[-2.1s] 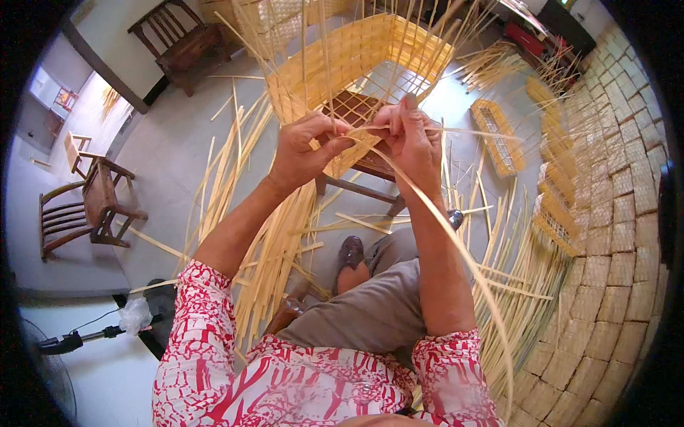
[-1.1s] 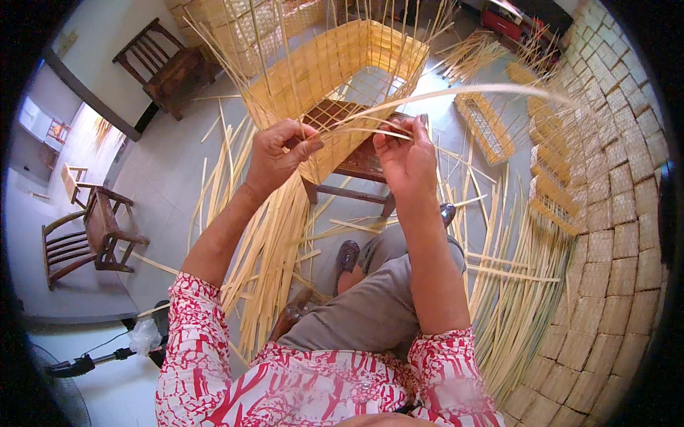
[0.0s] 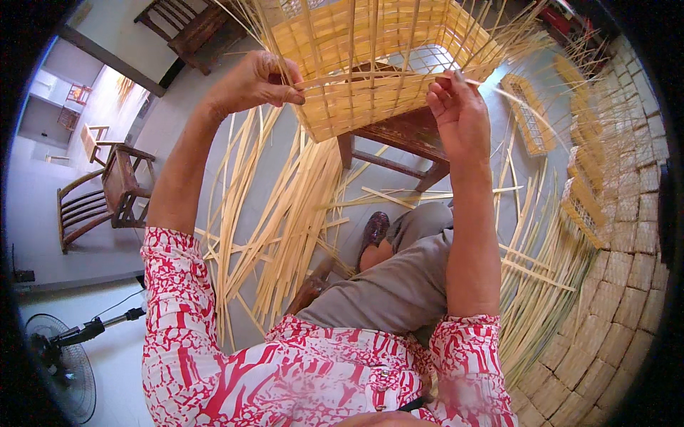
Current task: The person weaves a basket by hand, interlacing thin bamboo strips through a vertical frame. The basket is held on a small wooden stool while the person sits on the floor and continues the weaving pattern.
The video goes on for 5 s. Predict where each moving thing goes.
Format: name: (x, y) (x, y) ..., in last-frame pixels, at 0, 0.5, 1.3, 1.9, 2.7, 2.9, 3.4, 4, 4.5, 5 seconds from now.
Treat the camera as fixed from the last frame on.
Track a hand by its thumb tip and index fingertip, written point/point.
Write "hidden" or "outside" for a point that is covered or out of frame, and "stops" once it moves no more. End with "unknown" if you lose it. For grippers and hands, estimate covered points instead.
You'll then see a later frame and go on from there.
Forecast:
woven bamboo basket: (374, 62) (365, 54) (396, 51) (399, 47) (401, 44) (406, 44) (398, 76) (398, 79) (401, 81) (392, 84)
long flat bamboo strip: (449, 77) (414, 80) (458, 83) (465, 120) (455, 124) (437, 90) (525, 114) (531, 90) (541, 95) (543, 94)
thin bamboo strip: (411, 81) (387, 81) (425, 79) (448, 80) (441, 80) (451, 71) hidden hidden hidden hidden
left hand: (302, 99)/(300, 92) (287, 61)/(260, 50) (332, 76)/(312, 57) (395, 82)/(390, 72) (401, 75)/(391, 70) (401, 69)/(393, 64) (381, 43)/(374, 44) (376, 41)/(374, 45) (371, 38)/(370, 44) (368, 35)/(367, 45)
right hand: (459, 73)/(452, 74) (440, 80)/(436, 78) (468, 89)/(467, 85) (476, 93)/(465, 87) (465, 80)/(448, 76) (458, 90)/(444, 84) (423, 105)/(417, 90) (409, 116)/(403, 72) (405, 121)/(400, 83) (404, 118)/(398, 88)

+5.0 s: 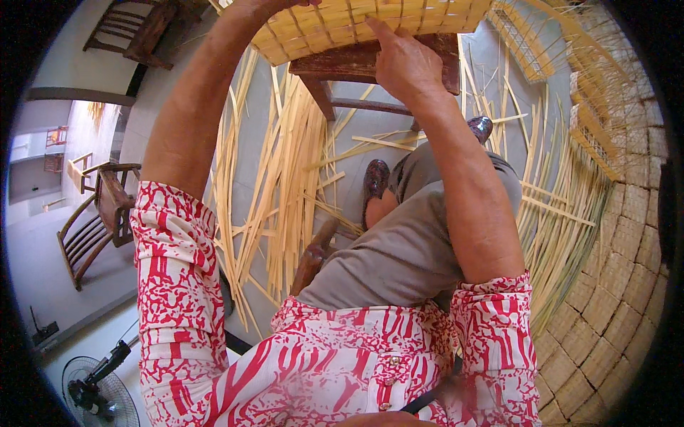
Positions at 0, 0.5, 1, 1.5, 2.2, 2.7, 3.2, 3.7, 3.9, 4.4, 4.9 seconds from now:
woven bamboo basket: (363, 17) (366, 20) (380, 9) outside outside outside outside outside outside outside outside
long flat bamboo strip: (545, 11) (545, 12) (548, 14) (489, 16) (530, 75) (459, 3) (512, 1) (531, 46) (527, 74) (538, 140) (558, 78)
thin bamboo strip: hidden hidden hidden outside hidden hidden hidden outside (506, 5) (561, 30) (519, 6)
left hand: outside outside outside outside outside outside outside outside outside (447, 2)/outside outside
right hand: (387, 52)/(373, 21) (390, 65)/(376, 38) (388, 57)/(385, 34) outside outside outside (476, 20)/(478, 12) (525, 13)/(517, 14) outside outside outside

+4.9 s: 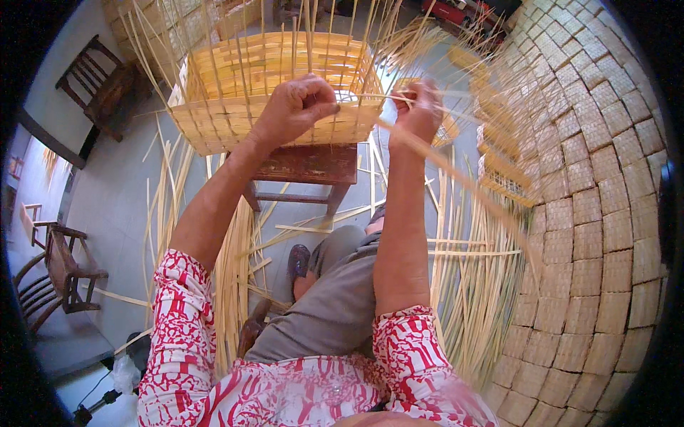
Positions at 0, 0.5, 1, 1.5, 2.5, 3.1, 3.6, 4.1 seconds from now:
woven bamboo basket: (274, 91) (271, 90) (268, 119) (279, 131) (247, 102) (263, 103) (254, 106) (256, 104)
long flat bamboo strip: (430, 154) (445, 113) (394, 162) (387, 155) (343, 146) (325, 113) (339, 174) (366, 202)
thin bamboo strip: (401, 98) (360, 95) hidden hidden hidden (292, 136) (276, 140) (383, 136)
left hand: (335, 108)/(327, 104) (326, 86)/(327, 86) (234, 121)/(231, 101) (282, 145)/(287, 131) (304, 179)/(308, 156) (257, 153)/(257, 148) stops
right hand: (419, 84)/(415, 85) (387, 88)/(427, 75) (316, 137)/(315, 132) (303, 149)/(305, 144) (331, 158)/(338, 151) (316, 133)/(309, 131) (283, 115)/(276, 95) (314, 107)/(310, 102)

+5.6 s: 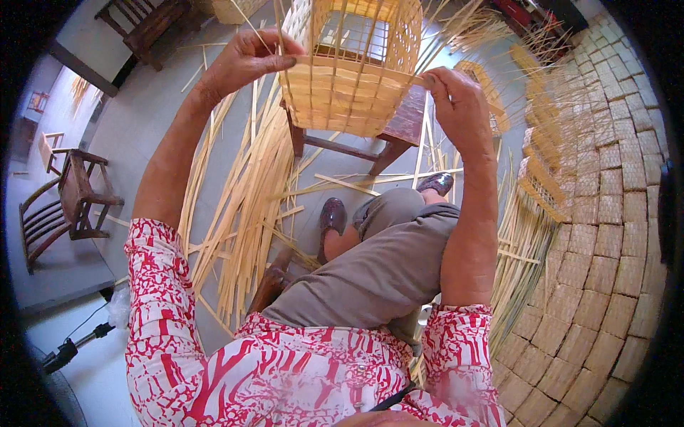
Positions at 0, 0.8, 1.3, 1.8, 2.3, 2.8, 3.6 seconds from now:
woven bamboo basket: (353, 59) (353, 48) (352, 50) (354, 56) (359, 61) (362, 92) (374, 47)
long flat bamboo strip: (369, 68) (355, 69) (354, 70) (396, 89) (376, 102) (364, 112) (383, 51)
left hand: (293, 60)/(297, 55) (289, 42)/(284, 18) (292, 79)/(288, 70) (385, 88)/(387, 82) (364, 107)/(365, 103) (357, 107)/(357, 100) (309, 70)/(306, 72)
right hand: (432, 77)/(430, 71) (423, 104)/(416, 96) (427, 99)/(419, 87) (411, 98)/(403, 88) (389, 101)/(402, 90) (373, 107)/(388, 89) (398, 85)/(405, 75)

